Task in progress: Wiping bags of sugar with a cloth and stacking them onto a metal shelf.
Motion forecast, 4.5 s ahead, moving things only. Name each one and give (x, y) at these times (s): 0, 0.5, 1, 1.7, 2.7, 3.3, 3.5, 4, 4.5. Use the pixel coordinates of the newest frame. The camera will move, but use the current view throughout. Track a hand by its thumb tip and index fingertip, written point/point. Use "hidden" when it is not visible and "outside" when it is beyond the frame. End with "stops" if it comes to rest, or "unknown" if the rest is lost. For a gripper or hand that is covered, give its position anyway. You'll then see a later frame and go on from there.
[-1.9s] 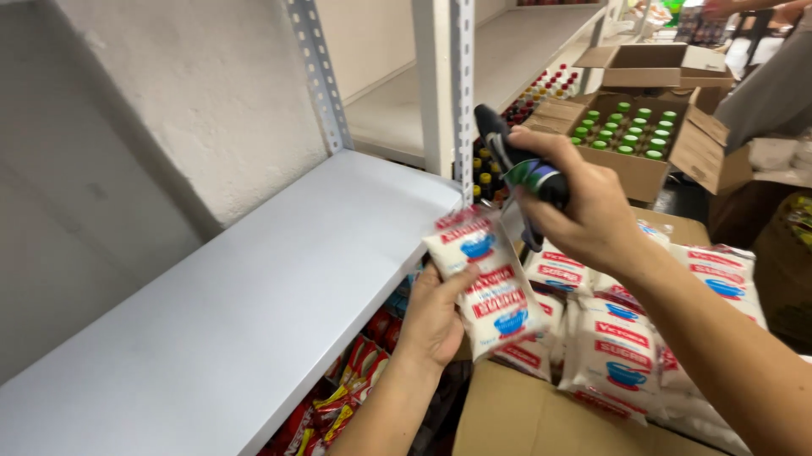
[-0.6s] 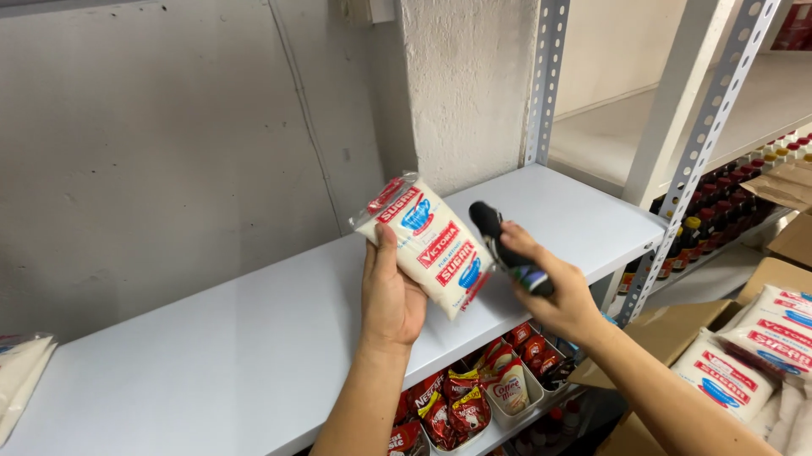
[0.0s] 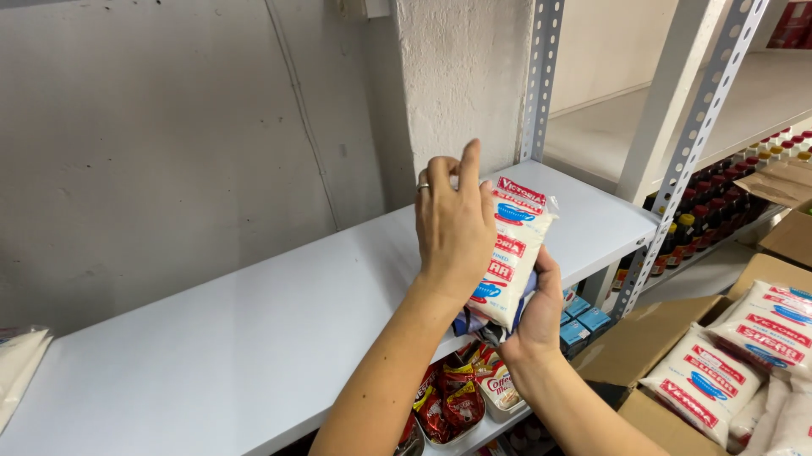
dark patterned cloth: (492, 324) (476, 271) (565, 221) outside hidden hidden hidden hidden hidden
white Victoria sugar bag: (507, 253) (439, 244) (554, 289) (651, 313) (303, 215) (255, 269) (248, 291) (213, 287) (213, 336)
left hand: (487, 185)/(468, 149) (423, 240)/(431, 193) (498, 256)/(550, 245) (585, 280)/(634, 272) (301, 263)/(302, 204) (270, 262)/(267, 256) (261, 274)/(259, 270) (244, 261)/(253, 274) (201, 354)/(202, 347)
right hand: (541, 248)/(507, 231) (466, 306)/(473, 255) (578, 263)/(559, 213) outside/(811, 321) (336, 243)/(338, 196) (291, 231)/(293, 232) (288, 252)/(295, 259) (337, 268)/(338, 279) (339, 266)/(340, 273)

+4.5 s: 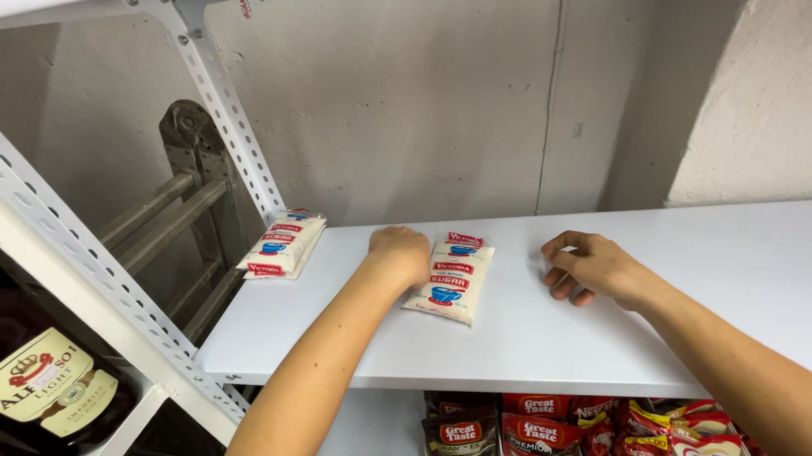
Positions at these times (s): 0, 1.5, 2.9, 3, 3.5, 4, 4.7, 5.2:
white Victoria sugar bag: (450, 277) (290, 245) (290, 245) (290, 245) (277, 241) (289, 238) (308, 238) (327, 248)
left hand: (413, 281)/(412, 275) (316, 216)/(324, 195) (243, 229)/(235, 214) (245, 242)/(237, 232) (249, 244)/(244, 236) (246, 242)/(241, 235) (246, 244)/(240, 236) (258, 224)/(226, 182)
right hand: (550, 253)/(545, 260) (418, 276)/(418, 265) (416, 283)/(410, 265) (414, 284)/(408, 265) (328, 272)/(322, 237) (323, 264)/(317, 242) (326, 266)/(318, 243) (438, 271)/(407, 227)

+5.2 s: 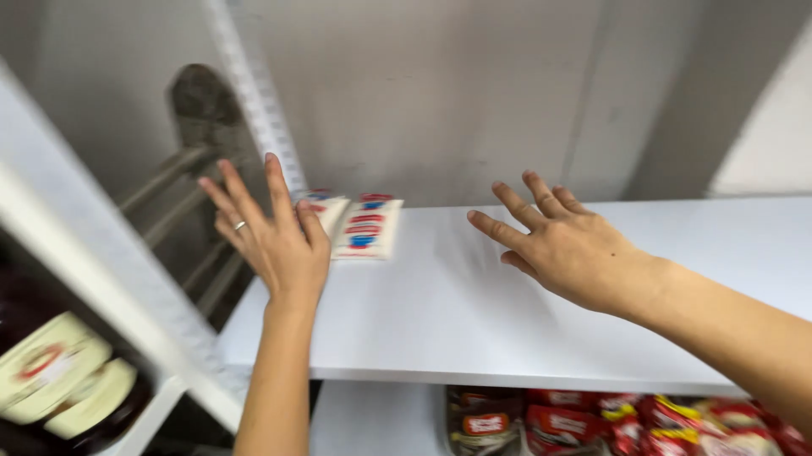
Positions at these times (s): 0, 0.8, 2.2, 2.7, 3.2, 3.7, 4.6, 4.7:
white Victoria sugar bag: hidden hidden outside outside (805, 332) (709, 248) outside outside
left hand: (301, 205)/(271, 157) outside outside outside (750, 277)/(809, 264) (628, 242)/(684, 205) outside outside
right hand: (505, 261)/(471, 212) outside outside outside (807, 286)/outside outside/(794, 380) outside outside

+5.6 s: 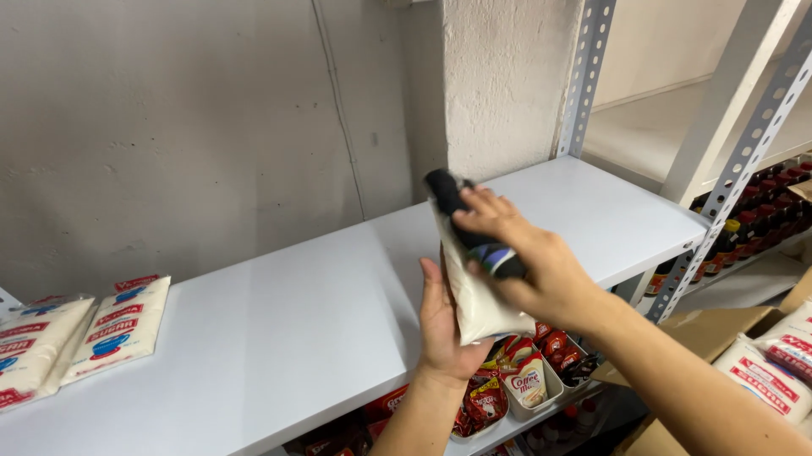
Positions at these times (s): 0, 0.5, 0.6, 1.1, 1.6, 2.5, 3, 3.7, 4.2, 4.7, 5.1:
dark patterned cloth: (472, 228) (509, 235) (529, 225) (535, 257) stops
white Victoria sugar bag: (480, 285) (372, 264) (389, 264) (362, 256) (337, 294) (322, 302) (323, 309) (294, 294) (280, 308) (199, 302) (92, 293)
left hand: (422, 257)/(471, 225) (306, 277)/(339, 231) (322, 276)/(359, 232) (309, 273)/(337, 226) (228, 258)/(262, 235) (377, 306)/(336, 274) (371, 320)/(340, 279) (284, 333)/(244, 288) (302, 338)/(264, 273) (218, 316)/(195, 262) (129, 294)/(80, 272)
right hand: (475, 267)/(462, 214) (531, 267)/(504, 230) (527, 254)/(517, 215) (363, 270)/(364, 225) (360, 290)/(359, 273) (397, 292)/(397, 276) (431, 247)/(422, 231) (405, 276)/(392, 252) (336, 298)/(319, 271) (264, 291)/(260, 265) (200, 334)/(203, 311)

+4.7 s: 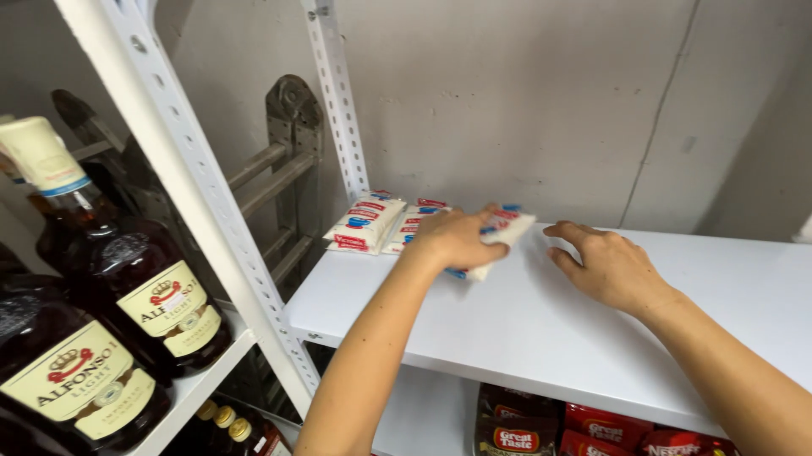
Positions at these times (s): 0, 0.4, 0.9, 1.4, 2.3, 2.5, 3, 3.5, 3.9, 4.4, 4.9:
white Victoria sugar bag: (492, 238) (420, 199) (420, 210) (424, 214) (414, 213) stops
left hand: (504, 256)/(495, 205) (439, 210)/(414, 181) (445, 218)/(417, 193) (444, 197)/(428, 190) (389, 172)/(396, 158) (375, 189)/(381, 180) (404, 236)/(406, 210) (451, 235)/(455, 196) (707, 314)/(723, 277) outside outside
right hand: (550, 254)/(548, 230) (485, 263)/(486, 246) (491, 272)/(489, 260) (493, 274)/(490, 258) (493, 274)/(488, 255) (493, 273)/(489, 255) (497, 276)/(495, 266) (551, 285)/(540, 265) (778, 324)/(769, 291) outside unknown

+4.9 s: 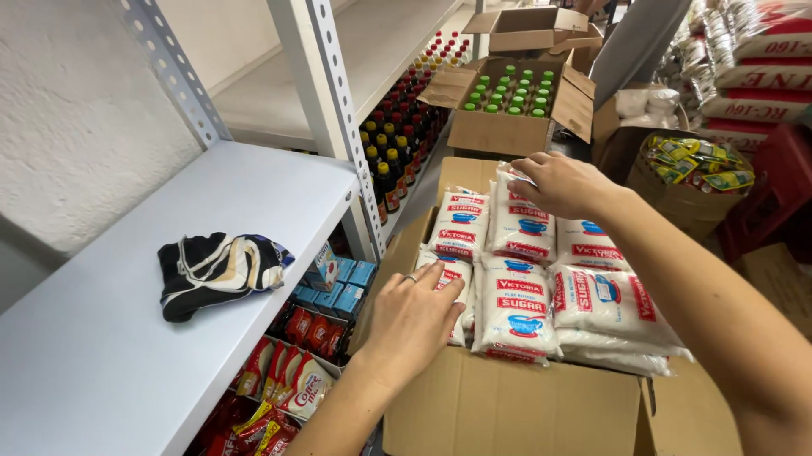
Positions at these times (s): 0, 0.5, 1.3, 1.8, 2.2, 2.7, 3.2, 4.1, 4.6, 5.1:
dark patterned cloth: (222, 272) (222, 272) (222, 272) (178, 289) (155, 279) outside outside (77, 423) outside outside
white Victoria sugar bag: (523, 218) (526, 228) (191, 362) outside outside outside outside outside outside outside
left hand: (460, 307)/(456, 285) (434, 307)/(435, 285) (173, 340)/(238, 279) outside outside outside outside outside outside outside
right hand: (510, 189)/(511, 167) (493, 190)/(516, 172) (143, 280)/(203, 251) (184, 352)/(153, 278) (117, 263)/(149, 247) outside outside (9, 402)/(14, 391) outside outside

